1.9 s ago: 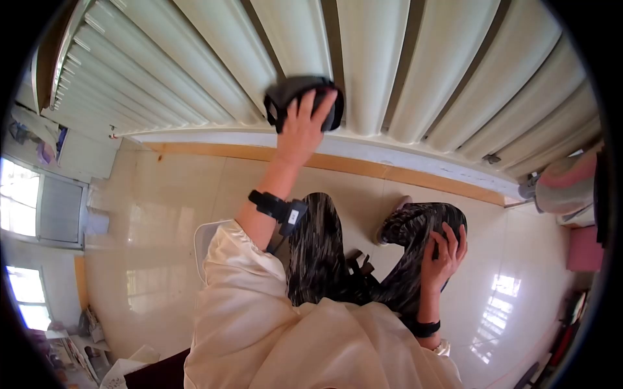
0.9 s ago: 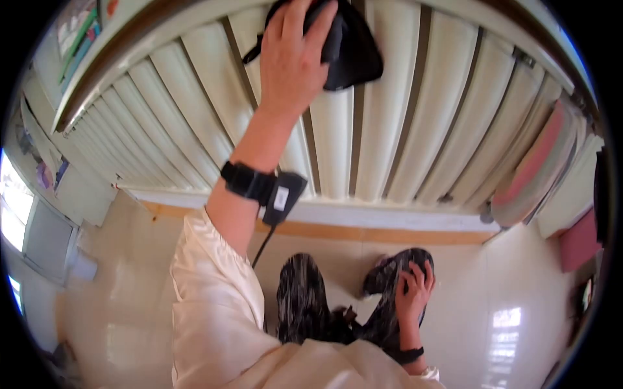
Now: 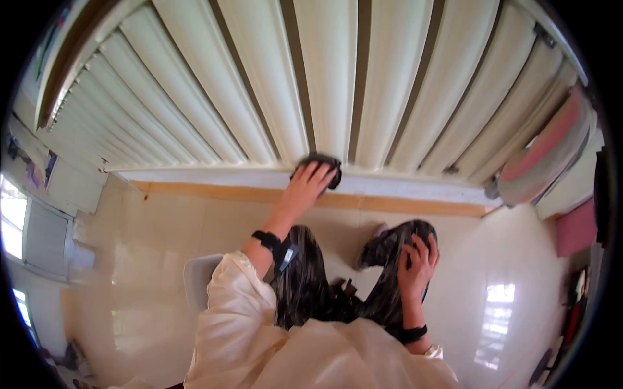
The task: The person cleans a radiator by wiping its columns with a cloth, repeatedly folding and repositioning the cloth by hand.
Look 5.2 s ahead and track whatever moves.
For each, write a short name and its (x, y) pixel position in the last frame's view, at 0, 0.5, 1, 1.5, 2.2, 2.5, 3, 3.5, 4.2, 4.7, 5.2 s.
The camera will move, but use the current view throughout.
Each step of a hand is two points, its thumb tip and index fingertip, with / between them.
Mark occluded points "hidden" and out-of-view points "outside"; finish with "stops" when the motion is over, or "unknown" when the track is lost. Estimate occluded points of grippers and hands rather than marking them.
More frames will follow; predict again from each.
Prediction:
gray and magenta cleaning cloth: (319, 170) (326, 70) outside (337, 129) (291, 177) (252, 181) (111, 120) (112, 68) (185, 144) (211, 173) (127, 56)
left hand: (318, 186)/(335, 170) (304, 85)/(319, 39) (305, 5)/outside (334, 140)/(355, 122) (296, 187)/(305, 176) (253, 186)/(262, 172) (96, 110)/(97, 105) (131, 58)/(114, 44) (203, 140)/(190, 126) (208, 158)/(203, 155) (154, 48)/(142, 37)

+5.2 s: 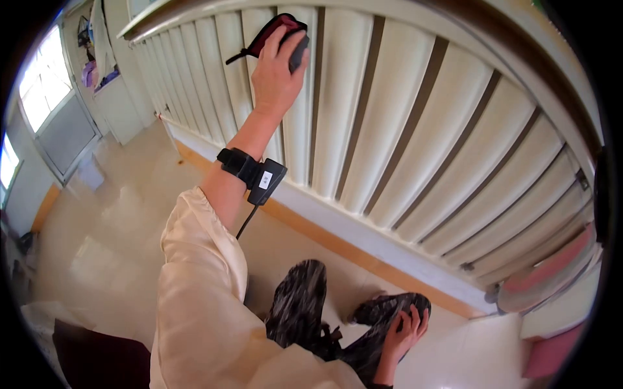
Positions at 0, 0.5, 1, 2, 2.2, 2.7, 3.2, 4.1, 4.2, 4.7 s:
gray and magenta cleaning cloth: (280, 41) (291, 174) (286, 173) (280, 181) (298, 193) (370, 277) (355, 279) (369, 291) (373, 292) (372, 296)
left hand: (307, 52)/(302, 35) (300, 183)/(308, 168) (283, 159)/(282, 152) (286, 197)/(292, 179) (302, 209)/(305, 195) (370, 249)/(384, 257) (351, 253)/(358, 261) (373, 291)/(373, 280) (376, 294)/(375, 284) (358, 286)/(358, 276)
right hand: (402, 318)/(403, 315) (402, 315)/(403, 311) (402, 319)/(403, 316) (400, 314)/(401, 310) (400, 314)/(401, 311) (411, 318)/(418, 310) (370, 285)/(372, 277) (368, 300)/(385, 287) (368, 301)/(387, 288) (384, 302)/(383, 293)

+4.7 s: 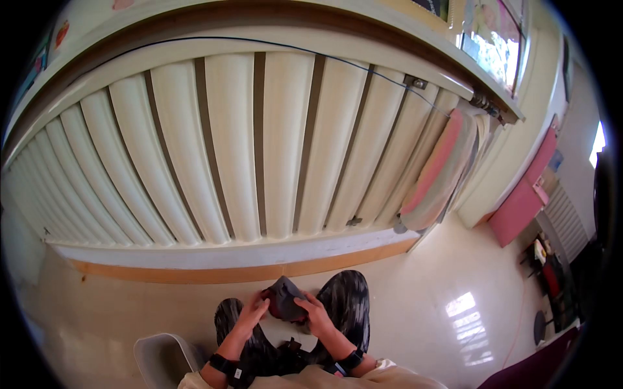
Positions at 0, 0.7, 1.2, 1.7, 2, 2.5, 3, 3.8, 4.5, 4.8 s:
gray and magenta cleaning cloth: (285, 300) (262, 301) (271, 300) (206, 291) (65, 190) (63, 96) (48, 112) (60, 144) (96, 223) (125, 250)
left hand: (267, 300)/(264, 291) (256, 294)/(262, 291) (249, 305)/(248, 291) (188, 278)/(199, 273) (55, 180)/(61, 178) (75, 101)/(51, 99) (51, 117)/(39, 120) (64, 150)/(55, 132) (97, 232)/(89, 217) (124, 250)/(118, 245)
right hand: (298, 298)/(293, 291) (290, 298)/(293, 286) (273, 300)/(272, 295) (267, 293)/(260, 292) (314, 256)/(317, 244) (308, 267)/(308, 261) (295, 269)/(296, 264) stops

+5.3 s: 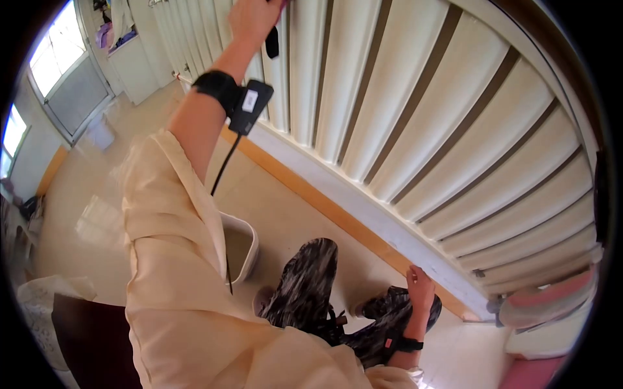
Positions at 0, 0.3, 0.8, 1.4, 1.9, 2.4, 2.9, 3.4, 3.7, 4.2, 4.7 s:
gray and magenta cleaning cloth: (276, 14) (281, 94) (284, 90) (294, 68) (289, 121) (317, 7) (302, 147) (367, 232) (382, 254) stops
left hand: outside (282, 96)/(275, 85) (287, 75)/(275, 74) (301, 70)/(290, 53) (296, 116)/(285, 109) (316, 12)/outside (305, 156)/(307, 142) (366, 211)/(375, 212) (382, 253)/(387, 219) outside outside
right hand: (411, 272)/(414, 267) (414, 276)/(417, 272) (412, 277)/(415, 273) (411, 276)/(415, 272) (411, 276)/(415, 272) (410, 274)/(413, 270) (411, 275)/(414, 270) (401, 260)/(395, 243) (383, 256)/(383, 245) stops

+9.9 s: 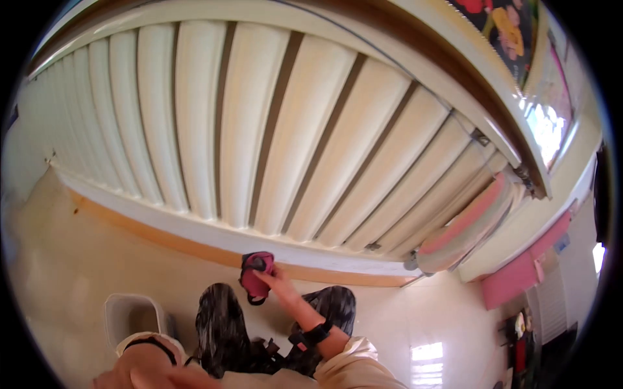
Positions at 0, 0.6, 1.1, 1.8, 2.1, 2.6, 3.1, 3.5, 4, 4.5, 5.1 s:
gray and magenta cleaning cloth: (257, 275) (244, 278) (122, 79) (170, 183) (183, 218) (153, 99) (185, 217) (171, 152) (197, 106) (206, 228) (254, 87)
right hand: (254, 272)/(256, 265) (244, 284)/(245, 265) (254, 278)/(255, 265) (251, 279)/(250, 275) (250, 283)/(249, 278) (256, 283)/(254, 277) (255, 286)/(252, 281) (255, 288)/(252, 283) (256, 289)/(253, 284) (252, 293)/(249, 288) (258, 290)/(256, 287)

